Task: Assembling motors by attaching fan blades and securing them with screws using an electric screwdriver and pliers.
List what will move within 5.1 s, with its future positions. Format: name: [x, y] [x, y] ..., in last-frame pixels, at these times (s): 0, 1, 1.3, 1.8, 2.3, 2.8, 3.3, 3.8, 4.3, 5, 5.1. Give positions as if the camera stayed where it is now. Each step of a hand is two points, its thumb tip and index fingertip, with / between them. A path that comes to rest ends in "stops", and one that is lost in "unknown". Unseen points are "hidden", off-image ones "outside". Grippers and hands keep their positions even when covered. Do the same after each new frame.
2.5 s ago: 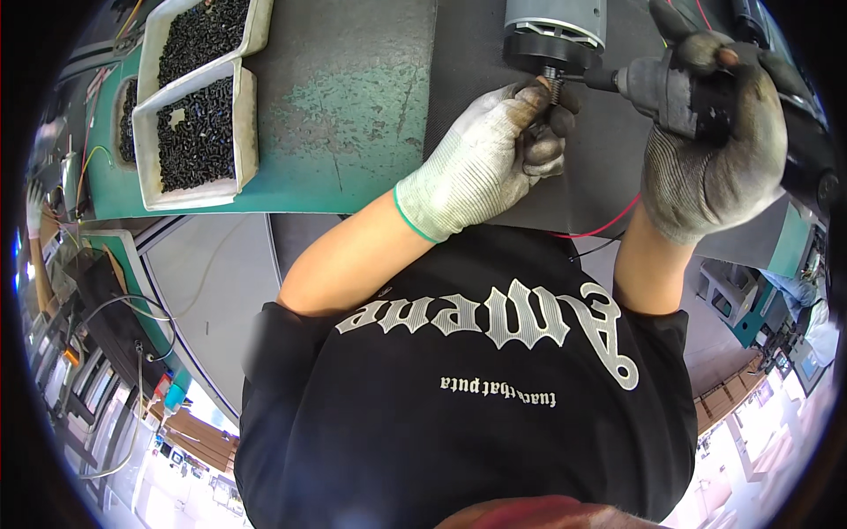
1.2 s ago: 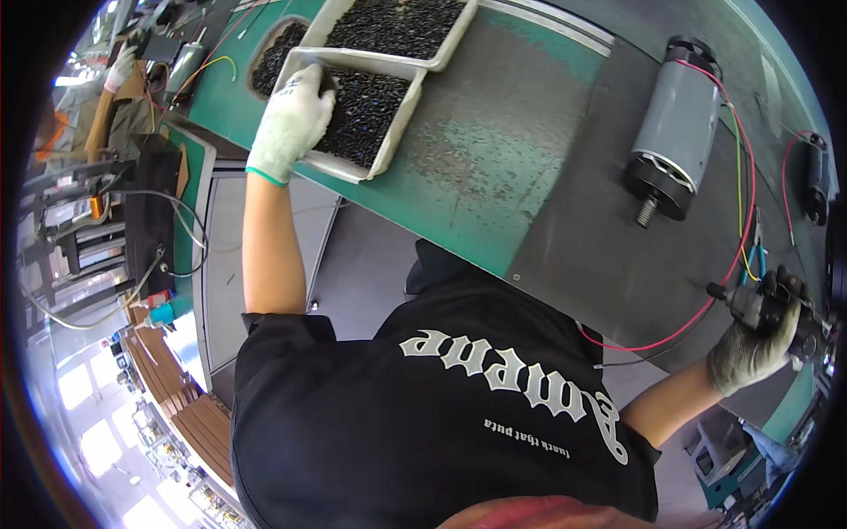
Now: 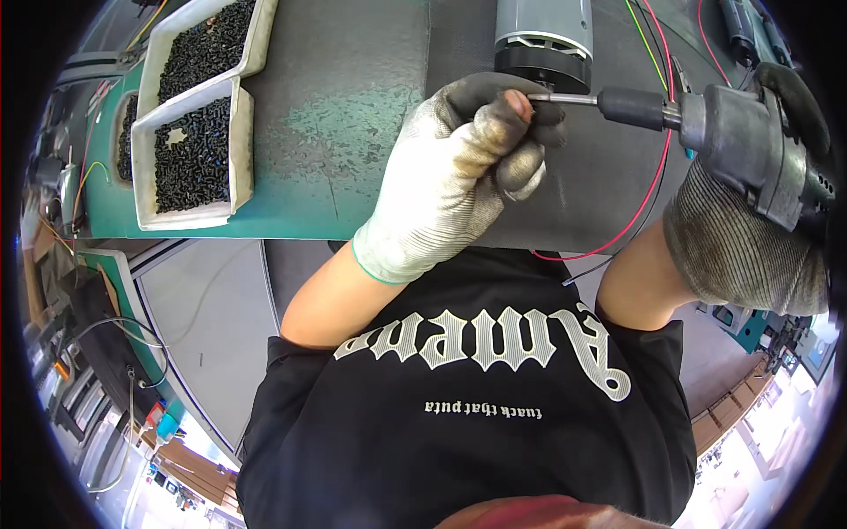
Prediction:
grey and black electric screwdriver: [748, 145] [710, 148] [692, 94] [664, 85] [791, 135] [790, 105] [788, 87] stops
blue-handled pliers: [684, 90] [684, 90] [684, 90] [684, 90] [684, 90] [737, 115] [773, 138] [752, 131] outside [639, 2] hidden
grey cylindrical motor with fan: [544, 29] [544, 29] [537, 26] [543, 30] [544, 28] outside outside outside outside outside outside
left hand: [503, 94]/[537, 96] [542, 125]/[563, 149] [534, 92]/[558, 102] [553, 100]/[565, 115] [550, 106]/[545, 113] [494, 169]/[474, 140] [119, 148]/[115, 147] [103, 148]/[111, 140] outside outside outside

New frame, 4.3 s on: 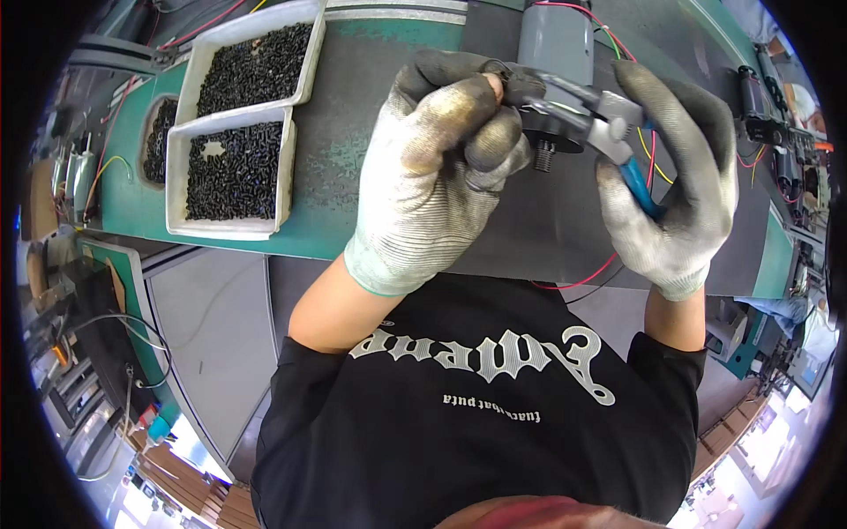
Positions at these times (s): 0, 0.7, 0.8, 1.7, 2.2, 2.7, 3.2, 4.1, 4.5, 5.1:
blue-handled pliers: [614, 132] [635, 104] [708, 43] [776, 207] [684, 139] [677, 137] [670, 134] stops
grey cylindrical motor with fan: [556, 56] [556, 56] [573, 70] [650, 151] [623, 193] [680, 119] outside [686, 25] [699, 41] [699, 41]
grey cylindrical motor with fan: hidden hidden hidden outside outside outside outside outside [521, 48] [529, 79]
left hand: [443, 85]/[496, 69] [535, 52]/[538, 38] [564, 8]/outside [663, 254]/[718, 117] [628, 314]/[689, 177] [677, 228]/[717, 111] [328, 343]/[325, 288] [595, 69]/[563, 27] [511, 321]/[503, 290] [246, 47]/[242, 32]
right hand: [611, 159]/[635, 76] [646, 105]/[656, 56] [669, 62]/[673, 41] [764, 233]/[756, 153] [678, 137]/[696, 117] [611, 164]/[592, 114] outside outside [534, 151]/[554, 174] [777, 173]/[786, 166]

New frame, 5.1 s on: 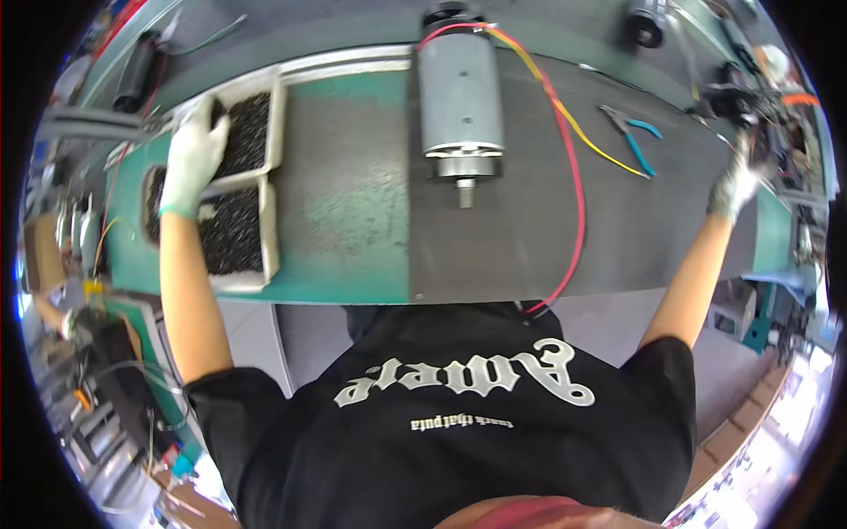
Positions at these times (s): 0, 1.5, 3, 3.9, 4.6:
grey and black electric screwdriver: [735, 102] [606, 216] [543, 180] [666, 193] [651, 193]
grey cylindrical motor with fan: [461, 95] [461, 95] [481, 137] [482, 93] [482, 93]
left hand: [224, 114]/[219, 99] [480, 219]/[498, 236] [478, 183]/[502, 200] [201, 210]/[190, 207] [209, 200]/[192, 195]
right hand: [751, 147]/[761, 137] [667, 166]/[652, 124] [585, 172]/[594, 127] [695, 177]/[698, 151] [690, 170]/[684, 143]

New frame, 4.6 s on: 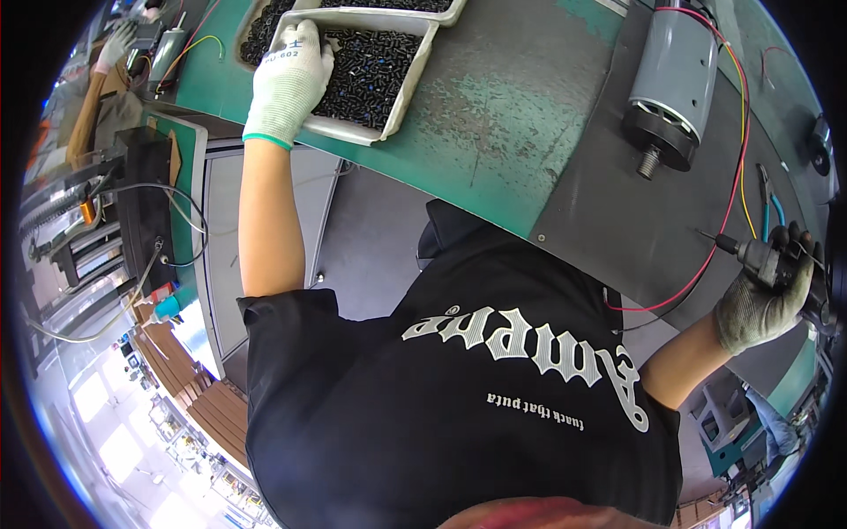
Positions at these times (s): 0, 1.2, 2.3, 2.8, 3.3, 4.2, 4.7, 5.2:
grey and black electric screwdriver: [772, 266] [797, 315] [768, 217] [747, 209] hidden hidden hidden hidden
blue-handled pliers: [769, 205] [769, 205] [769, 205] [769, 205] [769, 205] [797, 214] [789, 224] [801, 249]
grey cylindrical motor with fan: [674, 82] [674, 82] [670, 119] [671, 120] [670, 112] [683, 73] stops
left hand: [326, 42]/[308, 31] [670, 211]/[682, 211] [636, 150]/[664, 176] [653, 168]/[664, 192] [654, 178]/[639, 182] [238, 37]/[233, 35] [256, 21]/[252, 19] [261, 10]/outside
right hand: [803, 268]/[806, 243] [814, 340]/[827, 285] [827, 255]/[822, 194] [798, 202]/[795, 155] unknown

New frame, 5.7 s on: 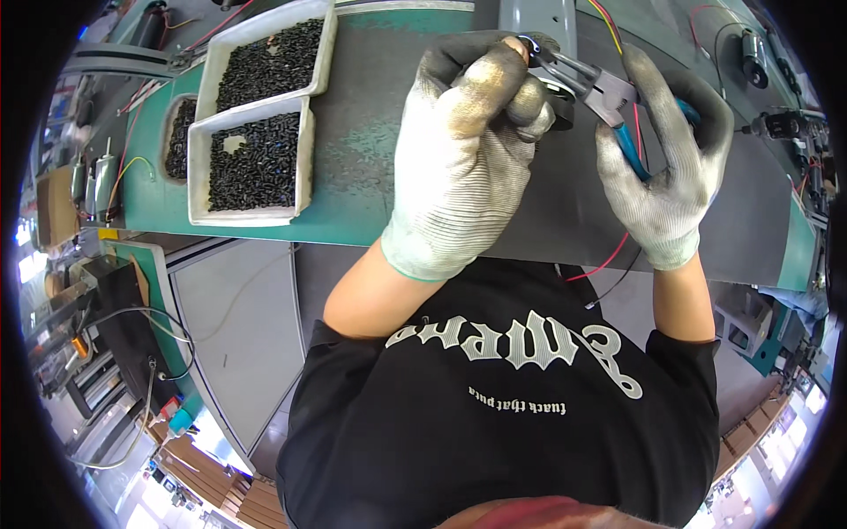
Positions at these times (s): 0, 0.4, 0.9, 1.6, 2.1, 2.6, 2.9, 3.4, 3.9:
blue-handled pliers: [614, 103] [587, 91] [606, 19] [741, 146] [743, 131] [685, 80] stops
grey cylindrical motor with fan: [540, 24] [540, 24] [537, 44] [637, 117] [625, 123] [658, 109] [569, 15] outside outside
left hand: [496, 53]/[521, 41] [479, 51]/[501, 44] outside [657, 259]/[724, 81] [653, 251]/[676, 125] [695, 219]/[695, 72] [599, 97]/[525, 6] [428, 243]/[420, 212] [245, 234]/[250, 230]
right hand: [609, 126]/[633, 59] [601, 123]/[610, 55] [616, 28]/[605, 27] [779, 168]/[753, 91] [760, 130]/[740, 49] [570, 149]/[614, 65] [593, 32]/[629, 7] outside outside

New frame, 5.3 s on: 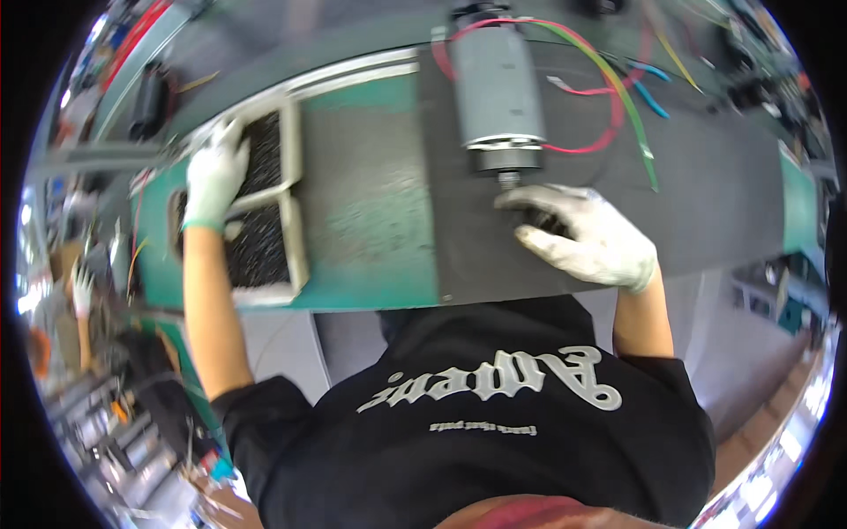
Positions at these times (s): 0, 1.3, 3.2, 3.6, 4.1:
grey and black electric screwdriver: [748, 93] [680, 200] [701, 153] [700, 181] [705, 191]
grey cylindrical motor with fan: [496, 90] [496, 90] [537, 81] [545, 84] [545, 84]
left hand: [240, 145]/[235, 123] [502, 206]/[524, 214] [540, 178]/[552, 202] [234, 227]/[219, 224] [235, 235]/[225, 227]
right hand: [545, 219]/[538, 185] [741, 195]/[733, 131] [731, 145]/[722, 115] [714, 167]/[713, 143] [716, 172]/[716, 148]

